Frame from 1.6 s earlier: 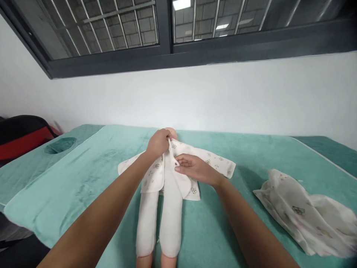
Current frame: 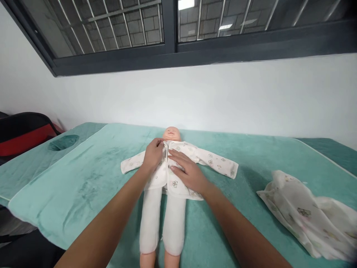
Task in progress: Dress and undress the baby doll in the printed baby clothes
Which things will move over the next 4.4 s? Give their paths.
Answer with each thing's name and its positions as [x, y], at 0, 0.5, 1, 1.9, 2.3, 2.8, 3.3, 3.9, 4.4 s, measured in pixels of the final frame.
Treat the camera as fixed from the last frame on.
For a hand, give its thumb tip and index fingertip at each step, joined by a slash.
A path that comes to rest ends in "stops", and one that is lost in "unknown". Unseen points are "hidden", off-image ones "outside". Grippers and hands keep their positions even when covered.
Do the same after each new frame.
printed baby shirt: [174, 168] [175, 169] [174, 167] [170, 167] [167, 166] [162, 167] [165, 167] [168, 166] [165, 168]
left hand: [163, 143]/[165, 141] [165, 137]/[169, 135] [167, 139]/[164, 146] [153, 165]/[159, 158] [123, 168]/[126, 158] [112, 169]/[116, 159] [118, 163]/[116, 159] [116, 156]/[119, 152] [115, 160]/[121, 153]
right hand: [172, 167]/[166, 156] [171, 169]/[163, 162] [170, 170]/[163, 164] [176, 163]/[177, 166] [175, 170]/[183, 179] [160, 151]/[167, 157] [155, 140]/[158, 144] [162, 137]/[163, 137] [162, 143]/[158, 136]

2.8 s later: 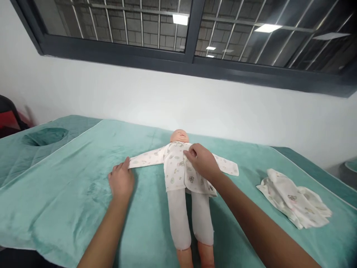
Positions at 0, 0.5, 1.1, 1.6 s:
left hand: [127, 169]/[128, 158] [134, 162]/[128, 158] [131, 154]/[132, 151] [130, 159]/[134, 152]
right hand: [186, 151]/[191, 156] [172, 141]/[173, 145] [178, 138]/[177, 139] [180, 144]/[174, 136]

